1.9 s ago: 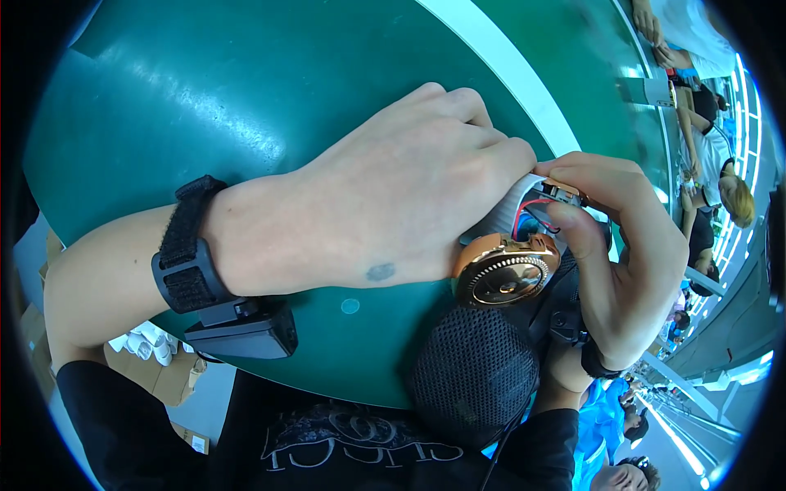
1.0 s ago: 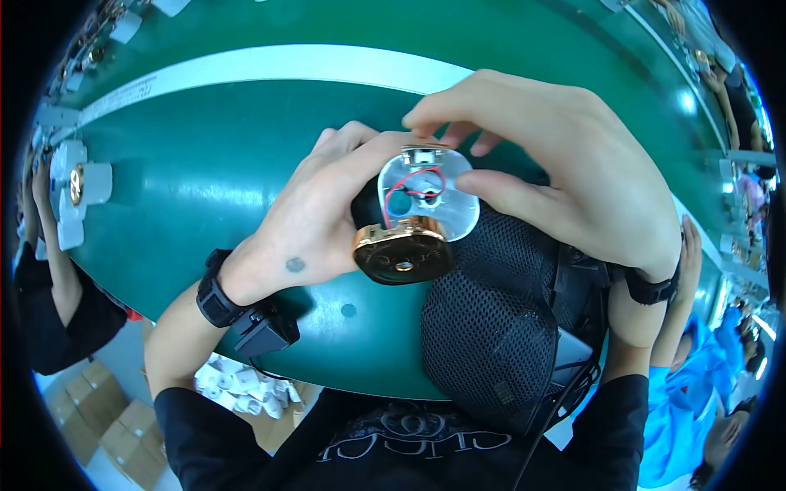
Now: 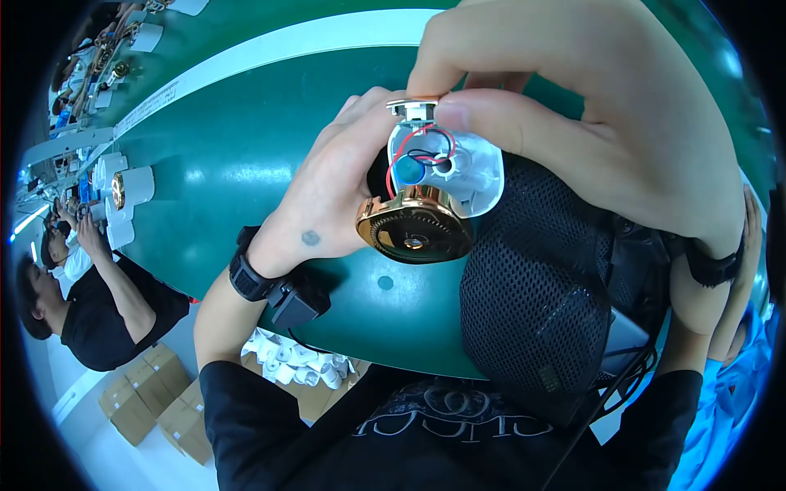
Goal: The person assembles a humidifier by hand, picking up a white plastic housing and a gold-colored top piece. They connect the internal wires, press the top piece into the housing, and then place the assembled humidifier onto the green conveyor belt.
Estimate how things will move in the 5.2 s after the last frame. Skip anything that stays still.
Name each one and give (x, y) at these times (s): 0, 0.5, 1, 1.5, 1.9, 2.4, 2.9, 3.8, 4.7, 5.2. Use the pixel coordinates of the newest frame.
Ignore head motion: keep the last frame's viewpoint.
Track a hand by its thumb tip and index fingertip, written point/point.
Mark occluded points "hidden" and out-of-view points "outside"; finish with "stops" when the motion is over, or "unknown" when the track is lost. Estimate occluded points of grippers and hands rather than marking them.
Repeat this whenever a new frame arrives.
white plastic humidifier housing: (448, 169) (444, 159) (449, 150) (471, 138) (476, 136) (475, 134) (485, 138) (406, 101) (442, 133) (460, 132)
gold humidifier top piece: (414, 228) (416, 222) (419, 204) (443, 199) (456, 201) (461, 205) (480, 201) (456, 67) (506, 99) (527, 108)
small circuit board with gold trim: (414, 112) (401, 107) (402, 97) (403, 104) (415, 103) (419, 106) (470, 100) (394, 62) (411, 87) (440, 95)
left hand: (433, 232)/(442, 124) (432, 215)/(435, 119) (437, 219)/(439, 104) (439, 209)/(443, 98) (450, 203)/(454, 87) (451, 199)/(454, 93) (460, 190)/(462, 94) (447, 135)/(404, 31) (429, 102)/(438, 53) (464, 144)/(479, 67)
right hand: (451, 120)/(418, 83) (546, 99)/(525, 65) (506, 82)/(492, 53) (407, 113)/(407, 87) (423, 105)/(431, 86) (430, 103)/(440, 96) (487, 100)/(487, 86) (468, 109)/(417, 11) (502, 141)/(463, 37) (518, 156)/(491, 57)

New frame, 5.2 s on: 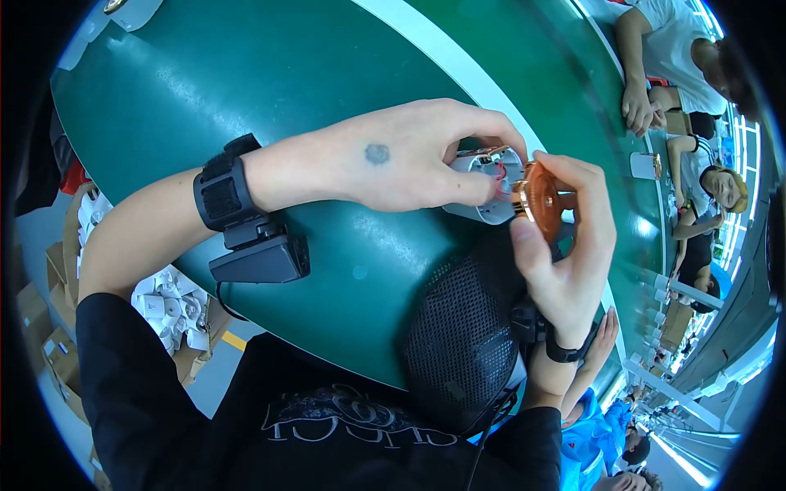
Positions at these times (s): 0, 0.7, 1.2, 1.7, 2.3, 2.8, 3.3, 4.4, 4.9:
white plastic humidifier housing: (485, 187) (480, 176) (489, 184) (484, 176) (482, 191) (477, 179) hidden (498, 227) (496, 218)
gold humidifier top piece: (540, 201) (544, 168) (528, 201) (527, 193) (527, 201) (507, 185) (518, 192) (545, 204) (530, 199)
small circuit board with gold trim: (491, 156) (472, 152) hidden hidden hidden hidden hidden hidden hidden
left hand: (493, 198)/(521, 158) (481, 179)/(495, 146) (484, 186)/(502, 156) (498, 185)/(511, 152) (496, 204)/(506, 148) (493, 190)/(495, 142) (510, 202)/(503, 181) (545, 150)/(512, 201) (540, 171)/(533, 163)
right hand: (511, 223)/(544, 163) (518, 188)/(549, 131) (497, 221)/(538, 167) (502, 224)/(530, 153) (489, 221)/(530, 150) (483, 217)/(514, 140) (466, 213)/(521, 142) (520, 206)/(540, 170) (521, 194)/(532, 165)

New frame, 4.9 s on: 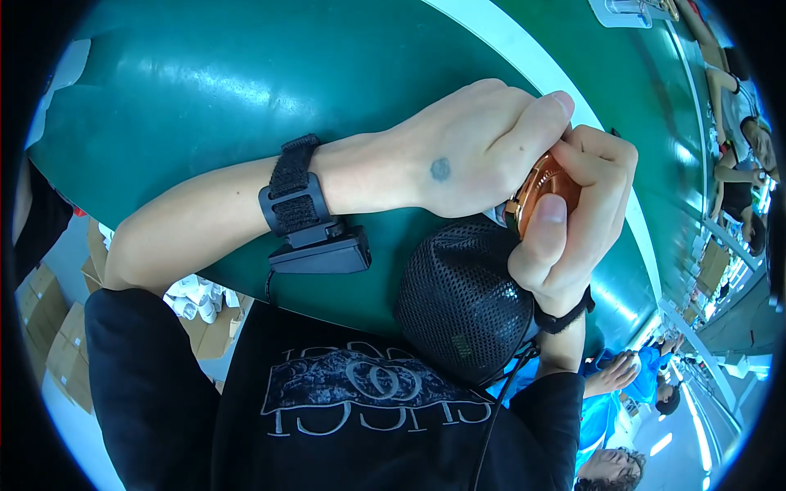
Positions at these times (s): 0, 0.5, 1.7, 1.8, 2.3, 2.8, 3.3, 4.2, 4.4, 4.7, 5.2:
white plastic humidifier housing: (501, 212) (512, 222) hidden hidden (527, 204) (533, 198) (532, 195) (477, 159) (472, 150) (465, 153) (473, 152)
gold humidifier top piece: (543, 194) (555, 203) (541, 205) (538, 208) (563, 180) (577, 177) (570, 167) (515, 134) (508, 110) (497, 136) (494, 170)
left hand: (559, 160)/(553, 139) (564, 182)/(573, 148) (583, 105)/(558, 144) (584, 110)/(561, 144) (596, 91)/(567, 145) (604, 79)/(579, 134) (590, 95)/(572, 120) (554, 46)/(533, 57) (480, 113)/(450, 63) (490, 182)/(466, 95) (486, 180)/(462, 101)
right hand: (530, 194)/(550, 147) (549, 195)/(570, 157) (572, 162)/(566, 145) (574, 162)/(566, 141) (564, 169)/(572, 134) (566, 180)/(575, 118) (581, 162)/(582, 125) (533, 126)/(542, 93) (499, 98)/(514, 68) (493, 114)/(490, 82) (505, 166)/(482, 103)

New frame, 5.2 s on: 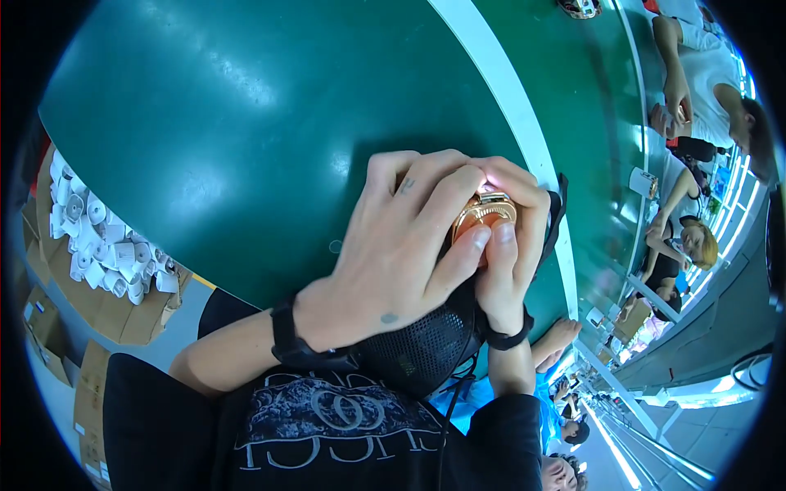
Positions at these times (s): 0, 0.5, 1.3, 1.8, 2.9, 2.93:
white plastic humidifier housing: (473, 206) hidden hidden (445, 179) (611, 292) (626, 302)
gold humidifier top piece: (485, 223) (467, 218) (467, 236) (462, 218) (664, 234) (678, 246)
left hand: (478, 230)/(475, 166) (475, 235)/(462, 167) (456, 232)/(456, 191) (468, 214)/(471, 154) (607, 318)/(651, 156) (625, 328)/(669, 171)
right hand: (497, 223)/(487, 170) (451, 247)/(475, 177) (427, 292)/(471, 193) (449, 247)/(469, 165) (628, 368)/(665, 214) (630, 378)/(675, 221)

